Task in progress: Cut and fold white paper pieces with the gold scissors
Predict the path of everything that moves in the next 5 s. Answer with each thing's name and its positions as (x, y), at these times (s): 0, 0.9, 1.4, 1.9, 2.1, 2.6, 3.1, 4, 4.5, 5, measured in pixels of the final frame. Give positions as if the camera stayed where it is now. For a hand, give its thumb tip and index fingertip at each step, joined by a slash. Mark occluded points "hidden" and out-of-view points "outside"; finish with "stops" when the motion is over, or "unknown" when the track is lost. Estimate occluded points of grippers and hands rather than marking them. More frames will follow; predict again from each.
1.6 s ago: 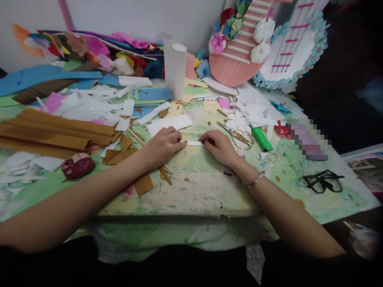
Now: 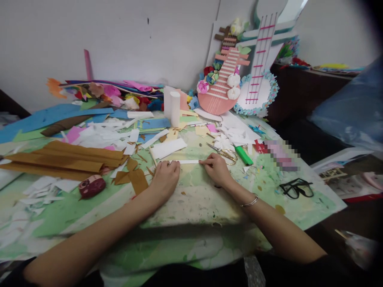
narrow folded white paper strip: (188, 162) (184, 162) (187, 136) (181, 131) (178, 132) (181, 129) stops
left hand: (174, 172)/(178, 163) (176, 169)/(181, 162) (166, 147)/(167, 144) (158, 148)/(162, 147) (164, 143)/(167, 140) (181, 139)/(179, 133) (169, 139)/(168, 138) (156, 146)/(157, 147) (155, 145)/(156, 145) (156, 158)/(163, 153)
right hand: (205, 163)/(199, 163) (194, 162)/(194, 161) (198, 140)/(197, 139) (191, 133)/(191, 133) (189, 132)/(189, 132) (189, 129)/(190, 129) (194, 126)/(192, 125) (198, 155)/(193, 153) (198, 156)/(193, 156) (197, 157)/(193, 157)

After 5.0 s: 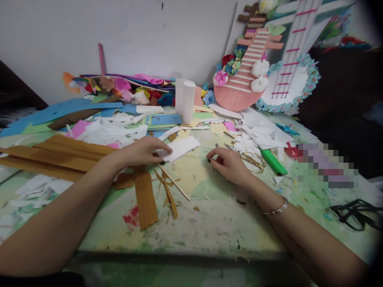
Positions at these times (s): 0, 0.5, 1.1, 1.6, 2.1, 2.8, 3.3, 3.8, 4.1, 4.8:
white rectangular paper piece: (181, 147) (182, 147) (181, 146) (197, 157) (199, 162) stops
left hand: (164, 159)/(172, 154) (166, 155)/(171, 157) (167, 150)/(171, 150) (200, 174)/(198, 176) (193, 178)/(196, 181) (195, 177)/(199, 184) (197, 178)/(199, 183) (196, 178)/(197, 184) (197, 177)/(199, 182) (195, 178)/(198, 178)
right hand: (213, 161)/(208, 160) (213, 162)/(208, 161) (214, 163)/(207, 161) (204, 172)/(203, 174) (209, 174)/(207, 177) (210, 177)/(204, 181) (208, 179)/(205, 183) (211, 181)/(205, 188) (208, 179)/(204, 185) (207, 179)/(203, 182)

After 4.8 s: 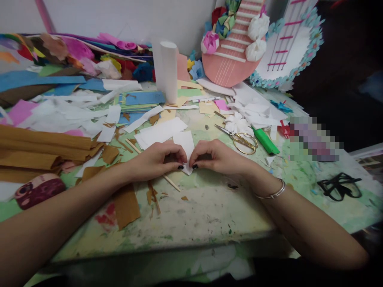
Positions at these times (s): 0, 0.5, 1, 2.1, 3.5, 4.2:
left hand: (181, 165)/(185, 164) (182, 165)/(185, 163) (182, 165)/(184, 163) (186, 169)/(186, 173) (180, 191)/(192, 176) (181, 191)/(191, 173)
right hand: (195, 165)/(190, 169) (193, 164)/(192, 164) (197, 164)/(192, 164) (194, 165)/(187, 169) (200, 157)/(199, 156) (188, 163)/(193, 163)

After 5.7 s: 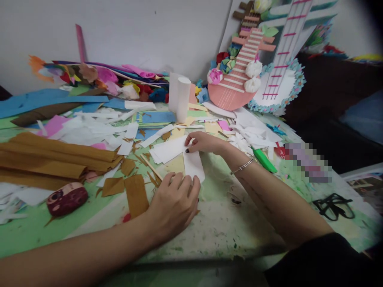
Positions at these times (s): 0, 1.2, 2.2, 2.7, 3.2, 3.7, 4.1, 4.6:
white rectangular paper piece: (193, 165) (199, 171) (195, 172) (194, 170) (194, 171) (194, 172) (195, 170) (193, 169)
left hand: (196, 198)/(197, 180) (186, 171)/(193, 166) (193, 188)/(196, 193) (194, 184)/(196, 187) (191, 183)/(195, 184) (190, 190)/(192, 192) (193, 187)/(193, 190) (193, 185)/(194, 187)
right hand: (189, 152)/(187, 146) (213, 202)/(199, 187) (207, 186)/(201, 189) (204, 184)/(200, 186) (205, 189)/(203, 190) (207, 189)/(205, 190) (204, 186)/(203, 187) (202, 185)/(201, 185)

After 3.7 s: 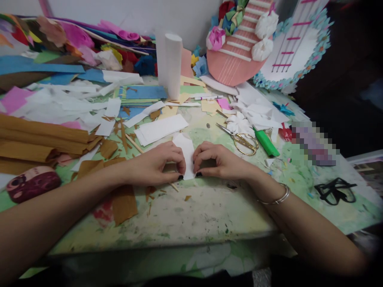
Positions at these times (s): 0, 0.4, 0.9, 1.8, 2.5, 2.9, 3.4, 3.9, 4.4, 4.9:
left hand: (180, 174)/(182, 177) (183, 172)/(184, 174) (184, 170)/(185, 171) (183, 169)/(182, 169) (181, 169)/(177, 169) (177, 167)/(175, 171) (180, 167)/(179, 171) (181, 189)/(187, 181) stops
right hand: (199, 173)/(197, 175) (196, 170)/(195, 172) (194, 169)/(193, 170) (194, 169)/(191, 167) (193, 170)/(186, 172) (194, 169)/(186, 172) (194, 169)/(186, 172) (194, 169)/(188, 166) (193, 168)/(196, 168) (193, 167)/(196, 168)

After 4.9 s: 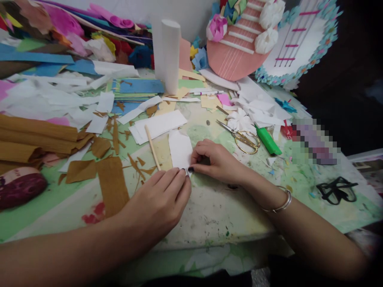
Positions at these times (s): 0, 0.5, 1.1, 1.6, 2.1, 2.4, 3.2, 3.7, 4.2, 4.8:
left hand: (181, 194)/(188, 181) (181, 193)/(188, 181) (182, 191)/(189, 179) (181, 192)/(190, 179) (177, 192)/(188, 179) (176, 192)/(188, 179) (181, 186)/(178, 180) (164, 139)/(164, 143) (167, 137)/(175, 138) (171, 138)/(177, 141)
right hand: (192, 167)/(195, 167) (192, 167)/(195, 167) (192, 167)/(195, 166) (197, 159)/(200, 158) (187, 168)/(193, 167) (186, 168)/(193, 167) (186, 169)/(189, 160) (187, 173)/(184, 174) (186, 176)/(188, 178) (184, 176)/(189, 180)

